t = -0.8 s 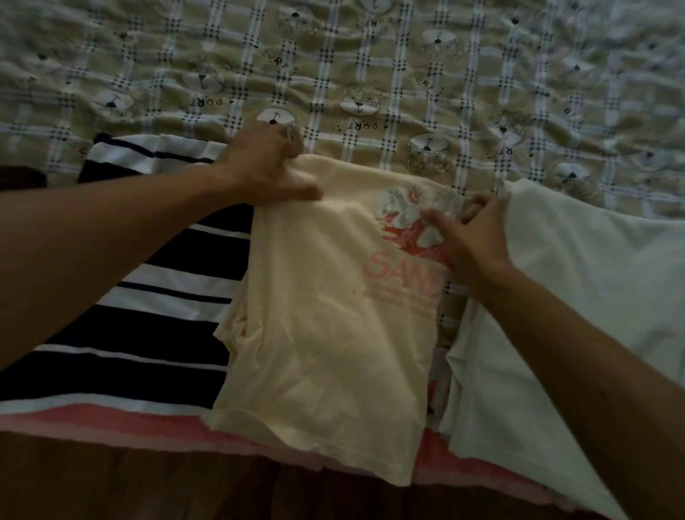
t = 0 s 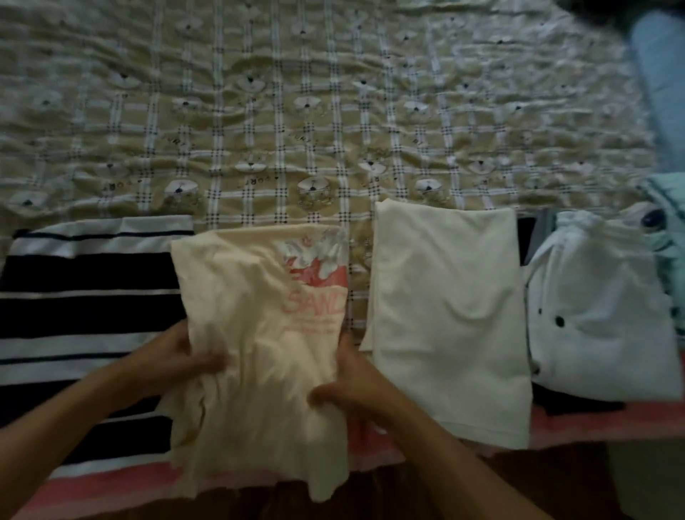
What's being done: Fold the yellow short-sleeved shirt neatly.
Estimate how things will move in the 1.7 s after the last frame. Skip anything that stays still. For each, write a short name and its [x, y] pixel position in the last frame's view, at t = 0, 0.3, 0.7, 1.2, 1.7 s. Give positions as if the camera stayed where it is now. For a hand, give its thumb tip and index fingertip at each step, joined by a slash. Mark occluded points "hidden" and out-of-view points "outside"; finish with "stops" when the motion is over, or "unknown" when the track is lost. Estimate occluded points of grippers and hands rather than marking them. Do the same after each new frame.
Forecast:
folded yellow printed shirt: [262, 354] [376, 378] [455, 313] [448, 318] [448, 318]
left hand: [249, 359]/[234, 318] [346, 390]/[322, 321] [427, 323]/[411, 289] [360, 315]/[363, 301] [341, 433]/[373, 352]
right hand: [302, 396]/[323, 321] [445, 404]/[477, 282] [507, 372]/[523, 317] [547, 361]/[547, 335] [474, 370]/[491, 325]

